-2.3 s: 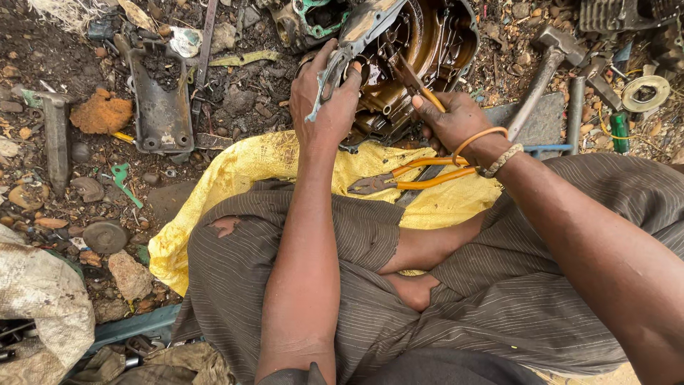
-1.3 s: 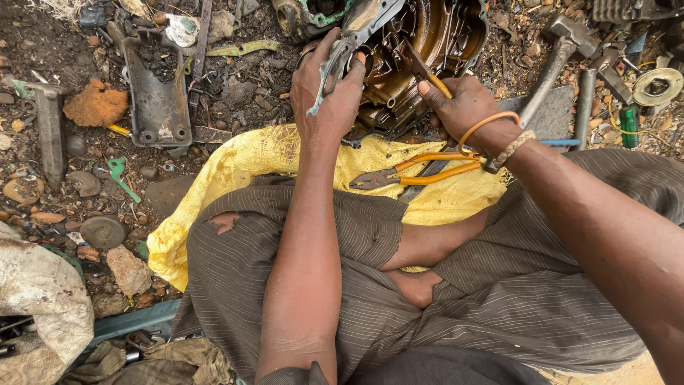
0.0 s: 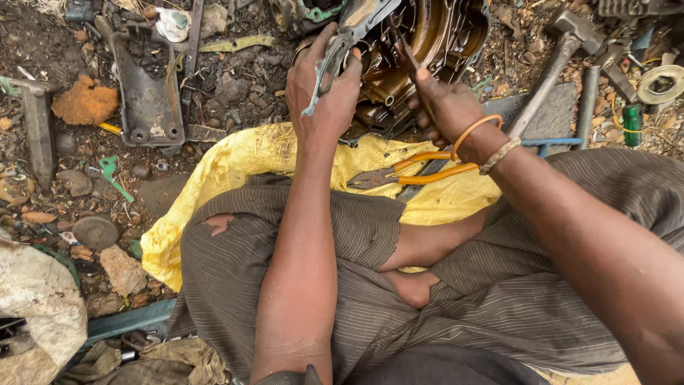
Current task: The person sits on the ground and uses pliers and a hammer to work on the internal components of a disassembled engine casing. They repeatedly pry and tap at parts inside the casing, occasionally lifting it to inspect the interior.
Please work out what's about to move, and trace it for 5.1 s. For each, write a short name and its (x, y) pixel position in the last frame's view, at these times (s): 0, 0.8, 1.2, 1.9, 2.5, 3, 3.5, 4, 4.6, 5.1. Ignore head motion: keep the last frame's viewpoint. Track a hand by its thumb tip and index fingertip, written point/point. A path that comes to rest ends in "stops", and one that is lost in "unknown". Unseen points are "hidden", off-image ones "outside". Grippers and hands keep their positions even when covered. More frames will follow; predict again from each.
oily metal engine casing: (411, 51) (395, 55) (351, 84) (363, 85) (376, 87) (381, 87) (388, 95) (391, 91) (392, 93) (385, 96)
long-nose pliers with dirty yellow handles: (417, 75) (455, 132) (471, 113) (413, 121) (403, 119) (398, 99) (419, 107) (417, 104) (418, 97) (402, 87)
left hand: (353, 58)/(331, 28) (329, 72)/(306, 39) (293, 103)/(262, 109) (330, 92)/(285, 83) (311, 102)/(297, 89) (323, 101)/(312, 88) (340, 100)/(322, 77) (343, 97)/(316, 71) (346, 99)/(321, 73) (350, 102)/(321, 72)
right hand: (421, 73)/(416, 111) (448, 167)/(449, 146) (448, 165)/(470, 122) (412, 144)/(417, 95) (415, 152)/(411, 98) (410, 129)/(419, 114) (424, 118)/(435, 111) (421, 115)/(432, 106) (423, 108)/(440, 101) (425, 100)/(452, 98)

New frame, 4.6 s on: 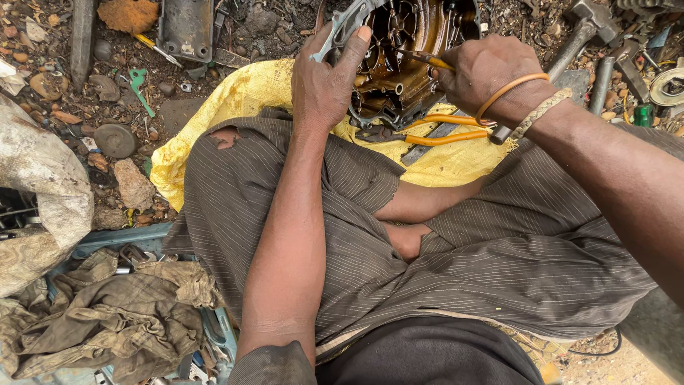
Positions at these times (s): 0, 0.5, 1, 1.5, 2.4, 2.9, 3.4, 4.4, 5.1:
long-nose pliers with dirty yellow handles: (433, 60) (419, 50) (420, 72) (416, 59) (434, 68) (438, 62) (434, 59) (434, 54) (434, 50)
left hand: (365, 41)/(345, 25) (369, 43)/(345, 24) (371, 38)/(358, 30) (368, 42)/(355, 35) (376, 33)/(362, 23) (377, 37)/(365, 25) (379, 39)/(364, 24) (386, 37)/(368, 16) (389, 39)/(370, 15)
right hand: (436, 69)/(454, 68) (440, 63)/(465, 64) (423, 88)/(438, 86) (431, 77)/(453, 78) (435, 77)/(461, 78) (440, 69)/(471, 78) (434, 69)/(470, 77) (451, 77)/(476, 71) (445, 65)/(476, 62)

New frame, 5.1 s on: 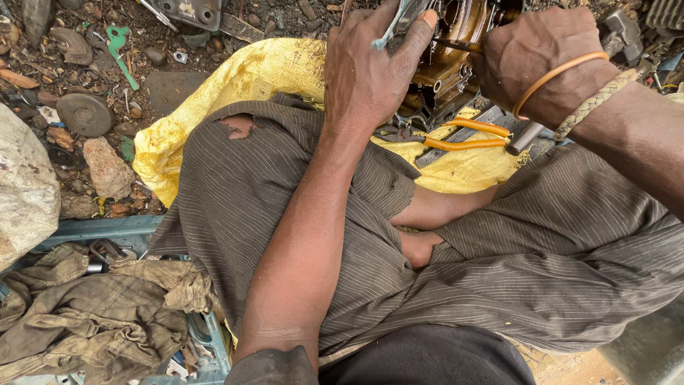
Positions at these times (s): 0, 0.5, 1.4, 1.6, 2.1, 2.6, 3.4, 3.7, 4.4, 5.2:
oily metal engine casing: (454, 43) (453, 40) (449, 51) (450, 46) (459, 33) (430, 34) (404, 18) (406, 21) (400, 14) (415, 13)
long-nose pliers with dirty yellow handles: (468, 46) (456, 44) (457, 63) (454, 52) (464, 67) (533, 88) (586, 59) (583, 63) (594, 80) (604, 97)
combination pliers with bright orange handles: (440, 135) (440, 135) (440, 135) (440, 135) (440, 135) (440, 135) (440, 135) (440, 135) (440, 135) (426, 130)
left hand: (430, 29)/outside (430, 29)/outside (427, 23)/(397, 1) (424, 28)/(400, 6) (421, 39)/(394, 10) outside outside outside outside outside
right hand: (478, 64)/(510, 66) (482, 66)/(513, 69) (461, 81)/(486, 92) (475, 68)/(500, 82) (455, 65)/(477, 89) (517, 93)/(503, 110) (573, 47)/(566, 47) (585, 48)/(576, 52) (610, 56)/(609, 68) (459, 142)/(463, 129)

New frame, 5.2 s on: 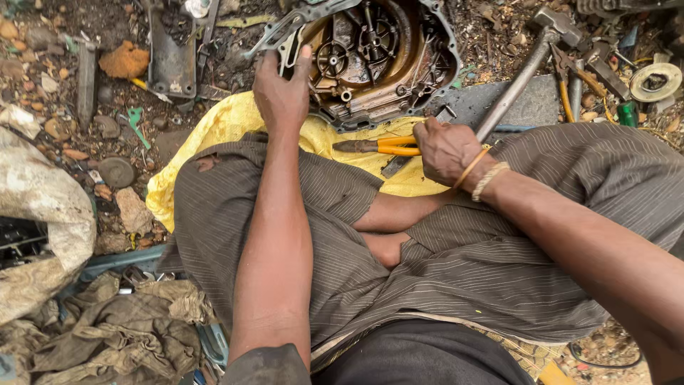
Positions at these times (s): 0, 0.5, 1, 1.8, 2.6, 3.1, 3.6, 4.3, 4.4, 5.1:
oily metal engine casing: (374, 53) (385, 56) (352, 59) (365, 59) stops
long-nose pliers with dirty yellow handles: (572, 80) (572, 80) (572, 80) (572, 80) (572, 80) (572, 80) (572, 80) (536, 88) (538, 79) (415, 128)
combination pliers with bright orange handles: (393, 145) (455, 115) (424, 184) hidden (433, 159) (424, 170) (367, 163) (384, 174) (386, 176) (406, 189)
left hand: (309, 48)/(271, 51) (320, 51)/(288, 55) (300, 54)/(257, 56) outside/(661, 49) outside (131, 310)/(115, 316) (264, 139)/(237, 123) (522, 82)/(541, 65) (520, 83)/(530, 57) (402, 158)/(403, 141)
right hand: (440, 153)/(442, 141) (470, 140)/(474, 158) (420, 187)/(400, 191) (325, 186)/(320, 179) (428, 154)/(415, 151) (417, 173)/(406, 166) (354, 176)/(349, 169) (342, 191)/(335, 175) (346, 183)/(340, 165) (429, 162)/(416, 130)

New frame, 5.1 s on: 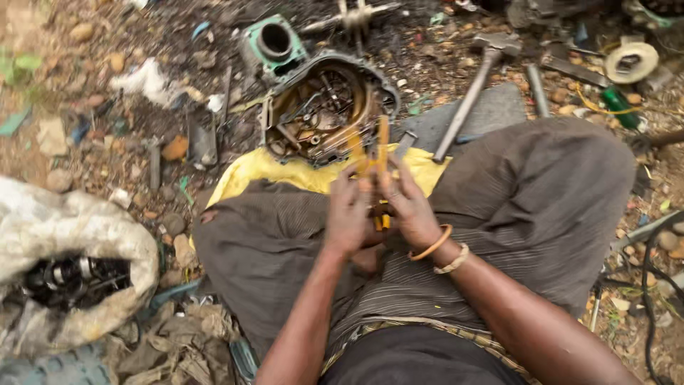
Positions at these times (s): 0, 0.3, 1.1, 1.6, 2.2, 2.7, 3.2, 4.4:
oily metal engine casing: (326, 109) (326, 109) (326, 109) (355, 99) stops
long-nose pliers with dirty yellow handles: (369, 155) (407, 180) (392, 120) (380, 128) (373, 126) (388, 113) (379, 109) (381, 117)
combination pliers with bright orange handles: (382, 209) (382, 194) (376, 183) stops
left hand: (365, 181)/(369, 168) (384, 167)/(377, 139) (393, 175)/(387, 147) (302, 118)/(277, 108) (299, 114)/(284, 103) (297, 111)/(284, 103) (294, 109)/(285, 101) (300, 110)/(292, 103)
right hand: (387, 181)/(382, 157) (395, 179)/(389, 166) (420, 128)/(386, 112) (383, 118)/(387, 138) (375, 118)/(378, 135) (388, 128)/(406, 114) (383, 123)/(398, 101) (381, 128)/(396, 116)

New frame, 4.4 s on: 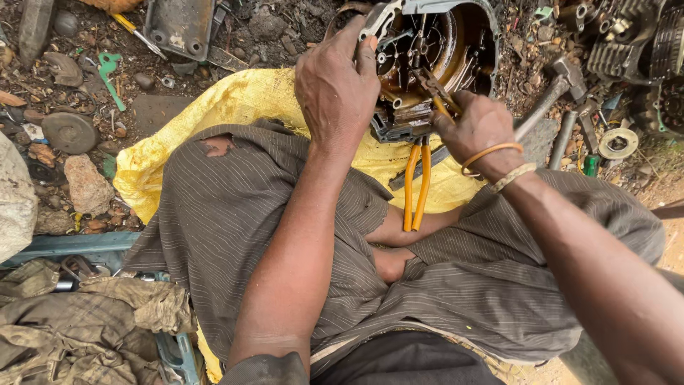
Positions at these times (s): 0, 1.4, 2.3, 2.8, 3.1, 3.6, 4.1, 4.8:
long-nose pliers with dirty yellow handles: (440, 98) (443, 100) (448, 97) (445, 94) (448, 91) (445, 89) (450, 95) (452, 83)
left hand: (367, 43)/(355, 23) (374, 41)/(358, 28) (384, 46)/(371, 33) (383, 45)/(370, 32) (383, 43)/(372, 31) (392, 44)/(377, 31) (384, 46)/(371, 35) (391, 46)/(379, 33)
right hand: (439, 114)/(452, 104) (429, 128)/(438, 113) (436, 115)/(441, 113) (450, 122)/(476, 121) (458, 106)/(482, 119) (448, 100)/(473, 115) (452, 100)/(461, 112) (462, 93)/(487, 98)

